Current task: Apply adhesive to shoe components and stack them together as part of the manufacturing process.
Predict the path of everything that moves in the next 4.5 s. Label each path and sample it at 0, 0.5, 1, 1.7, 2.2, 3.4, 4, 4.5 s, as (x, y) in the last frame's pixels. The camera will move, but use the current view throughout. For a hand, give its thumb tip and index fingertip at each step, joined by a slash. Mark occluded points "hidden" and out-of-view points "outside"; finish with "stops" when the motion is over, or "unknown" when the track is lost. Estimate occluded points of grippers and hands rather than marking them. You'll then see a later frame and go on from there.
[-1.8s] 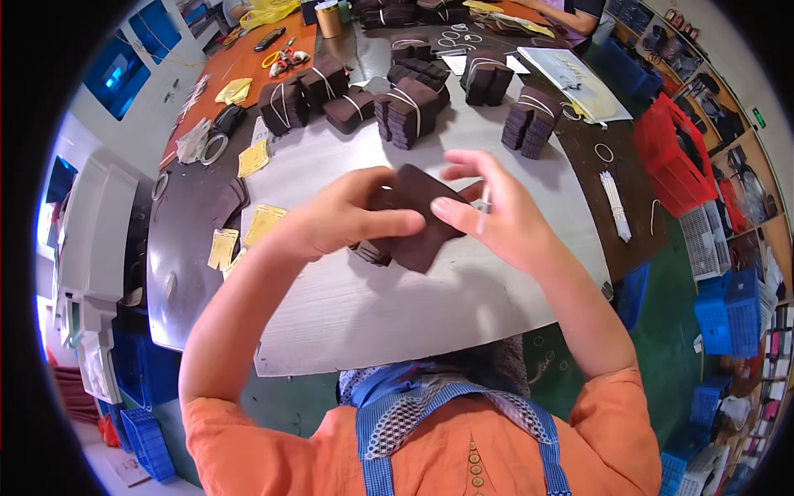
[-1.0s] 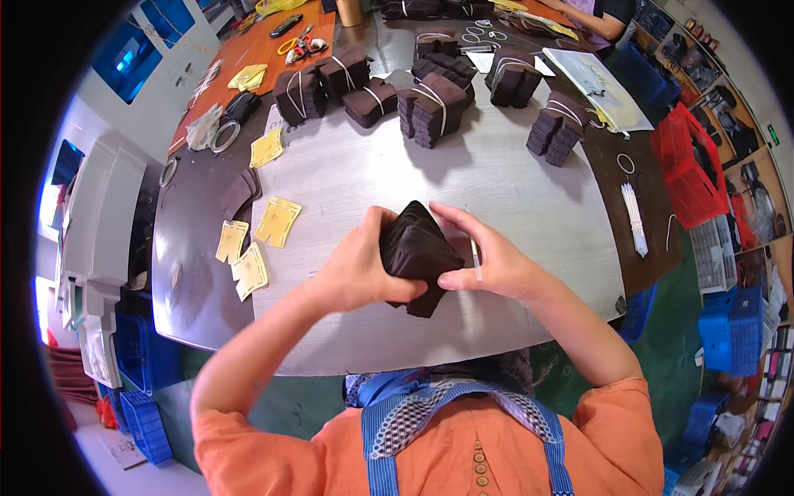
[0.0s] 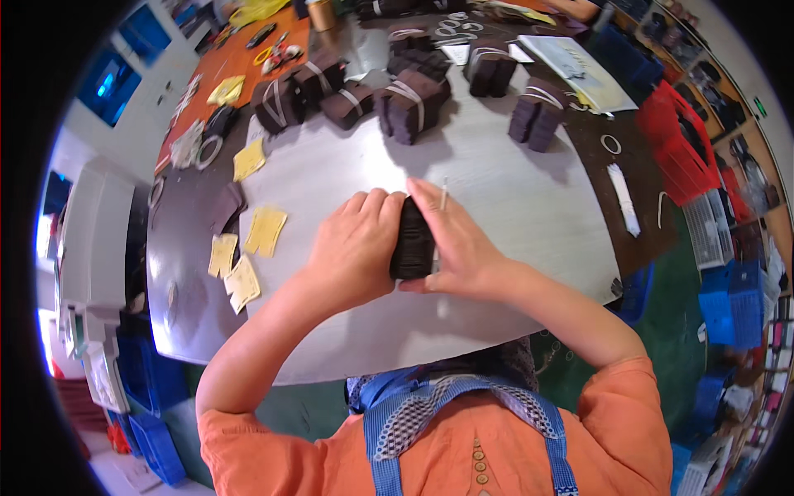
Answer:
stack of brown shoe pieces: (412, 241) (396, 236) (499, 234) (498, 249) (485, 377) (485, 221) (484, 221) hidden
thin white marking pen: (443, 198) (576, 156) (576, 118) (592, 239) (541, 265) (598, 300) (566, 246) (553, 246)
white rubber band: (574, 100) (574, 100) (569, 107) (558, 222) (527, 292) (494, 224) (489, 221) hidden
left hand: (388, 269)/(394, 202) (387, 272)/(388, 198) (500, 281)/(485, 200) (492, 298)/(502, 203) (452, 412)/(508, 315) (493, 206)/(456, 205) (472, 190)/(461, 203) unknown
right hand: (404, 289)/(411, 180) (551, 135)/(553, 137) (574, 117)/(580, 118) (550, 228)/(542, 233) (523, 267)/(530, 289) (590, 236)/(549, 205) (529, 224)/(526, 222) (521, 219)/(525, 220)

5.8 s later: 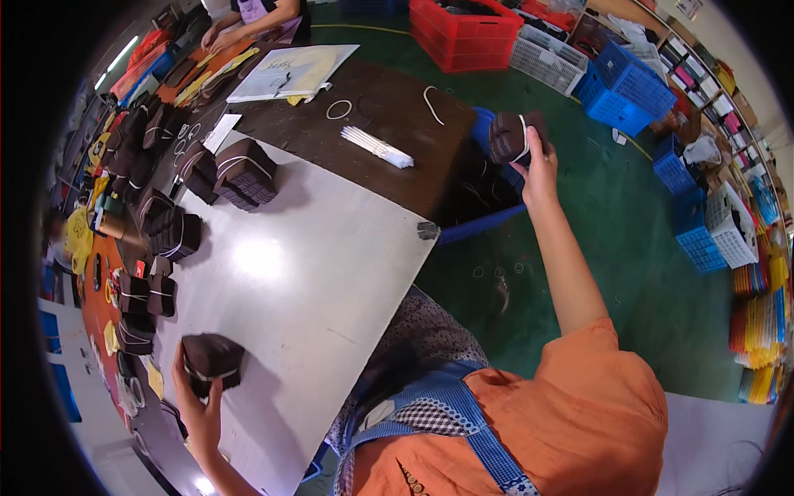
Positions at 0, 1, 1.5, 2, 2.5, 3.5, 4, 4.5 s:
thin white marking pen: (525, 134) (278, 123) (214, 140) (205, 146) (196, 151) (281, 133) (292, 79) (331, 26)
white rubber band: (217, 376) (201, 364) (194, 358) stops
bunch of white rubber bands: (186, 136) (186, 136) (186, 136) (185, 151) (190, 157) (263, 140) (284, 137) (284, 137)
white paper slip: (221, 133) (221, 133) (221, 133) (221, 133) (221, 133) (190, 185) (186, 169) (182, 181)
translucent mesh zip pouch: (293, 73) (293, 73) (293, 73) (293, 73) (293, 73) (293, 73) (286, 81) (306, 46)
black and silver marker: (180, 177) (180, 177) (180, 177) (180, 177) (180, 177) (152, 205) (148, 188) (155, 193)
left hand: (215, 380)/(182, 344) (366, 403)/(344, 366) (369, 390)/(357, 357) (393, 418)/(395, 389) (183, 249)/(184, 215) (181, 227)/(182, 203) (181, 194)/(183, 174) (251, 104)/(251, 97)
right hand: (534, 128)/(529, 128) (259, 134)/(257, 136) (215, 143)/(210, 149) (195, 165)/(186, 143) (199, 161)/(190, 158) (285, 140)/(270, 134) (289, 100)/(279, 86) (316, 34)/(320, 34)

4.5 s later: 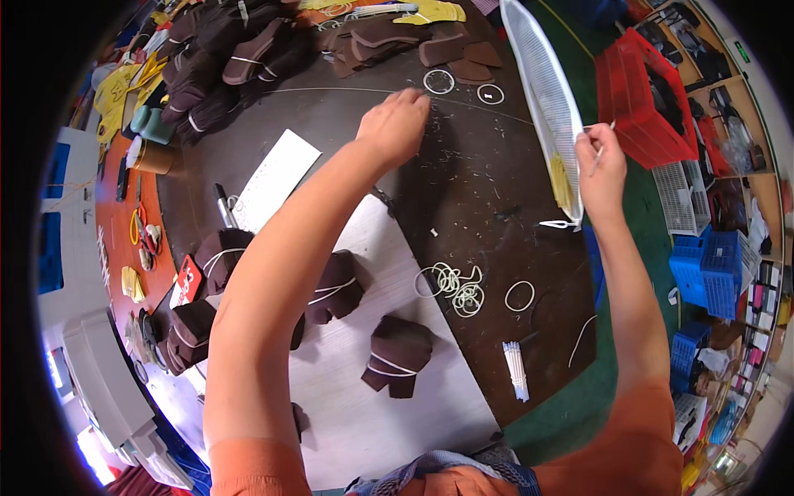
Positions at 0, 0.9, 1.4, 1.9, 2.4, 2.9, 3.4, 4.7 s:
thin white marking pen: (602, 148) (597, 172) (512, 215) (471, 345) (436, 429) (435, 424) (288, 424) (330, 456)
white rubber band: (271, 427) (271, 427) (271, 427) (271, 427) (271, 427) (271, 427) (271, 427) (310, 461)
bunch of white rubber bands: (453, 288) (453, 288) (476, 310) (476, 325) stops
translucent mesh zip pouch: (546, 109) (530, 142) (487, 173) (469, 212) stops
left hand: (422, 127)/(425, 108) (457, 223)/(474, 193) (479, 364)/(494, 327) (416, 470)/(432, 463) (362, 482)/(372, 467) (359, 479)/(367, 465) (345, 469)/(333, 458) (306, 451)/(276, 404)
right hand: (577, 134)/(580, 136) (569, 160)/(572, 158) (494, 221)/(496, 212) (485, 262)/(487, 254) (433, 445)/(413, 432) (435, 441)/(411, 430) (294, 428)/(265, 425) (327, 452)/(322, 459)

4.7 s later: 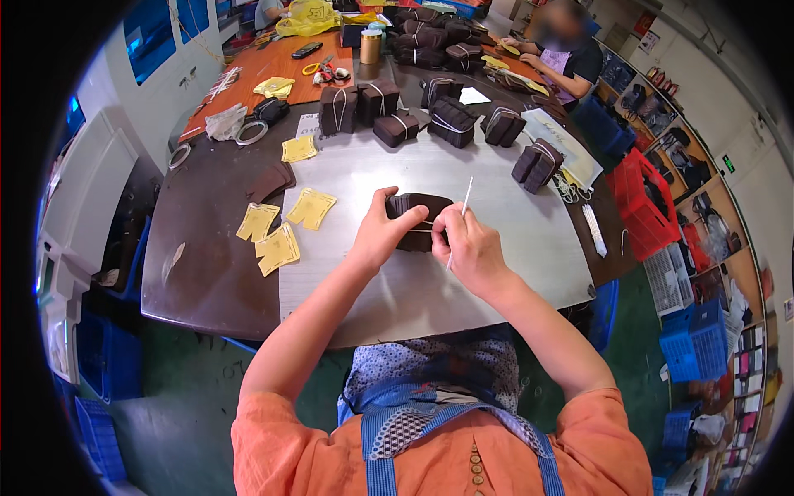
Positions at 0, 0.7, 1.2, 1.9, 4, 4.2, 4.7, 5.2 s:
stack of brown shoe pieces: (419, 221) (420, 221) (448, 251) (381, 197) (391, 215) (392, 211) (394, 207) (381, 216)
thin white marking pen: (460, 219) (463, 222) (493, 231) (456, 209) (431, 206) (428, 197) hidden hidden
white rubber band: (422, 227) (420, 227) (450, 240) (398, 214) (564, 223) stops
left hand: (428, 211)/(394, 192) (443, 242)/(382, 181) (443, 280)/(439, 210) (378, 199)/(386, 192) (396, 221)/(376, 189) (401, 215)/(377, 185) (411, 209)/(370, 181) (384, 216)/(362, 188)
right hand: (441, 238)/(443, 226) (445, 235)/(447, 225) (467, 258)/(479, 256) (438, 199)/(440, 218) (403, 207)/(408, 211) (402, 200)/(408, 205) (410, 196)/(408, 198) (486, 214)/(487, 206)

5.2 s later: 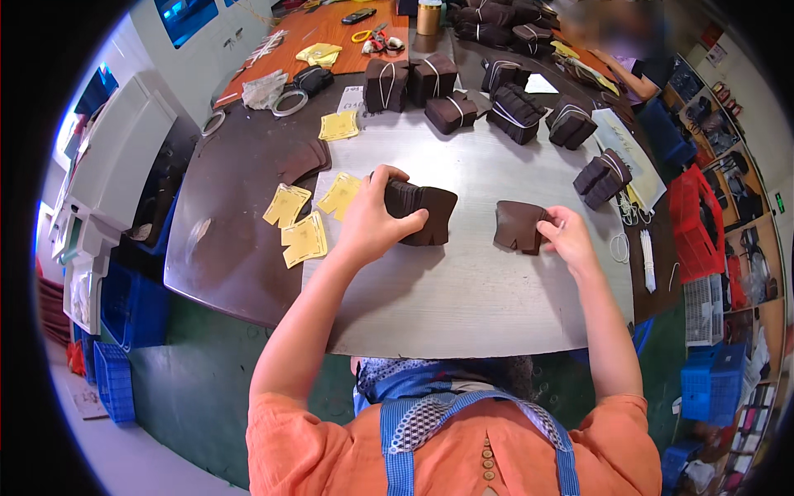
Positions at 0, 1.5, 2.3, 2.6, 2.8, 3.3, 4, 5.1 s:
thin white marking pen: hidden (558, 199) (464, 204) (468, 213) (468, 214) (454, 207) (546, 218) (466, 214)
small batch of brown shoe pieces: (521, 227) (507, 215) hidden hidden hidden hidden hidden hidden
left hand: (422, 216)/(401, 180) (414, 212)/(395, 187) (412, 213)/(404, 188) (423, 224)/(406, 188) (432, 234)/(406, 186) (432, 238)/(408, 186) (417, 224)/(399, 189) (421, 210)/(399, 190)
right hand: (536, 222)/(538, 213) (536, 213)/(531, 201) (427, 222)/(443, 218) (432, 217)/(441, 216) (432, 217)/(440, 217) (435, 217)/(446, 214) (523, 218)/(526, 203) (439, 222)/(442, 209)

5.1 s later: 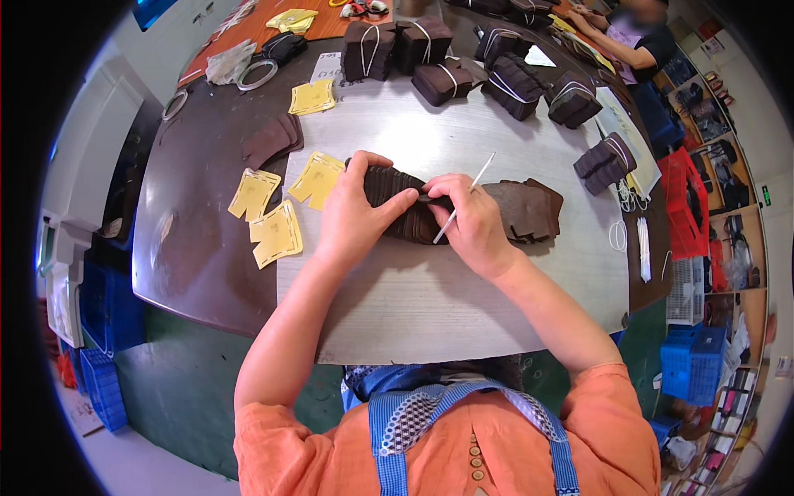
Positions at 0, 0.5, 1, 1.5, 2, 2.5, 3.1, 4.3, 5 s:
thin white marking pen: (464, 198) (543, 185) (452, 195) (448, 195) (484, 214) (547, 241) (459, 194) (454, 197) (554, 193)
small batch of brown shoe pieces: hidden hidden hidden hidden (458, 216) (495, 240) (505, 187) (505, 187) hidden
left hand: (412, 193)/(386, 169) (408, 196)/(385, 170) (404, 193)/(391, 176) (398, 200)/(397, 182) (396, 207)/(381, 179) (398, 210)/(387, 181) (405, 209)/(361, 139) (413, 199)/(409, 177) (419, 199)/(419, 179)
right hand: (432, 206)/(437, 193) (524, 200)/(520, 186) (404, 217)/(439, 199) (411, 217)/(437, 200) (461, 214)/(472, 195) (508, 247)/(531, 202) (428, 209)/(419, 168) (400, 233)/(440, 202) (508, 197)/(523, 169)

